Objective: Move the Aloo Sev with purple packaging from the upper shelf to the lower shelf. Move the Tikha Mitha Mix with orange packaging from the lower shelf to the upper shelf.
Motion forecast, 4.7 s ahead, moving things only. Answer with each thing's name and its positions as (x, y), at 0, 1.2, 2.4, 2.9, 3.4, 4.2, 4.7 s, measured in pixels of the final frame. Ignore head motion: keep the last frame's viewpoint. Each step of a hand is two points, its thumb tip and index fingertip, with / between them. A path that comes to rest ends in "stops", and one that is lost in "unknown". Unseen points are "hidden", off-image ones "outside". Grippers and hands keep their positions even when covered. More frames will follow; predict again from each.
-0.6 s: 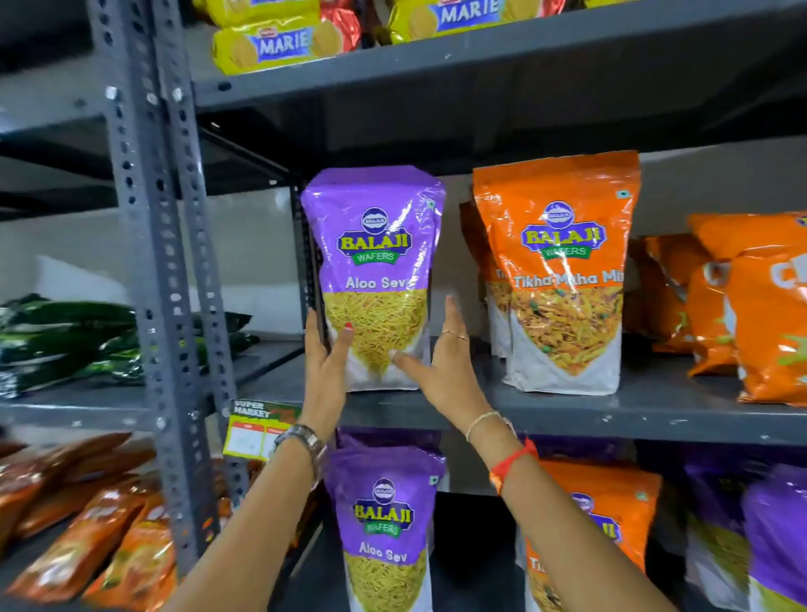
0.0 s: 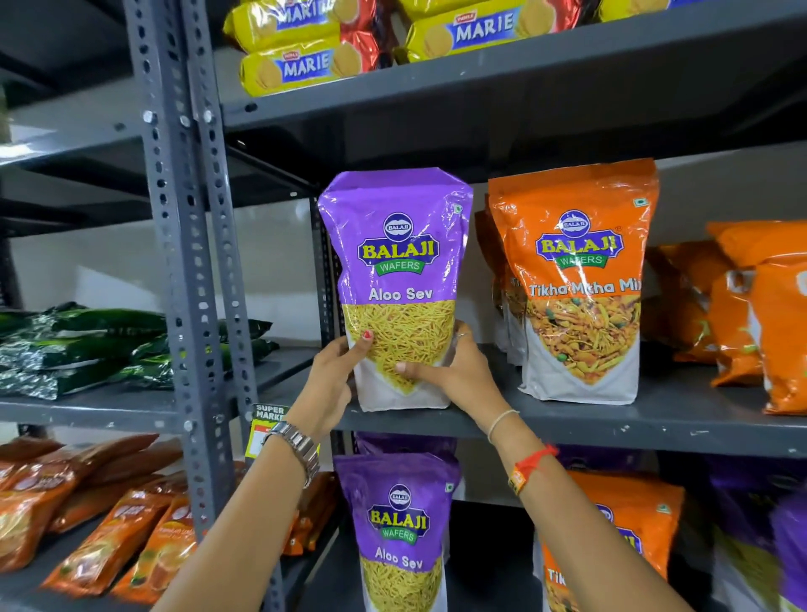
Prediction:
purple Balaji Aloo Sev packet: (398, 290) (475, 570) (477, 546) stops
orange Balaji Tikha Mitha Mix packet: (614, 549) (614, 549) (593, 548) (612, 582) (551, 493) (397, 263) (394, 287)
left hand: (373, 341)/(381, 337) outside outside/(537, 573) outside (539, 609)/(504, 552) (382, 322)/(372, 312) (380, 336)/(371, 332)
right hand: (396, 367)/(435, 328) outside outside/(639, 604) outside outside/(609, 589) (403, 322)/(425, 316) (401, 342)/(419, 330)

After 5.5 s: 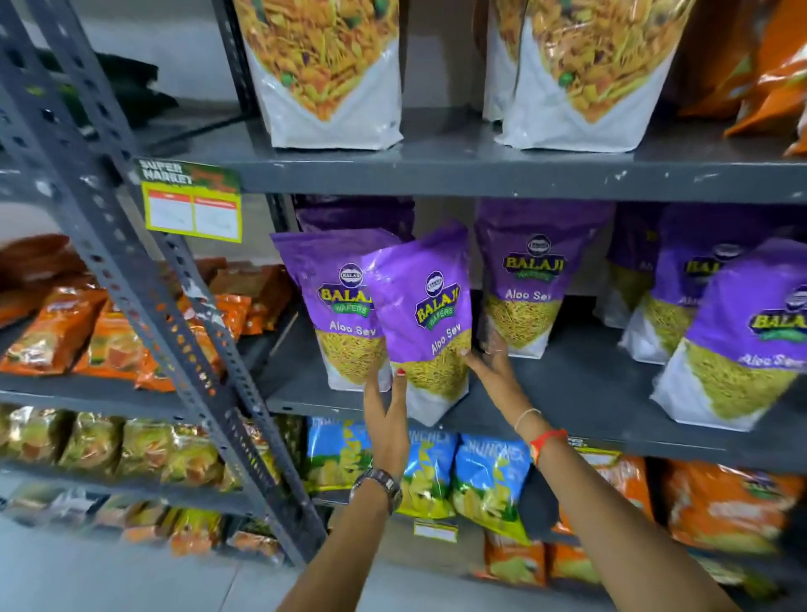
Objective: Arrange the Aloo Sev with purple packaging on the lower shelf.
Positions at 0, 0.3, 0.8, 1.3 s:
purple Balaji Aloo Sev packet: (426, 326) (427, 324) (493, 322) (550, 319)
left hand: (403, 372)/(383, 351) (408, 375)/(387, 362) (450, 354)/(450, 338) (496, 347)/(506, 339)
right hand: (452, 353)/(479, 327) (439, 361)/(450, 340) (486, 363)/(508, 349) (537, 356)/(559, 357)

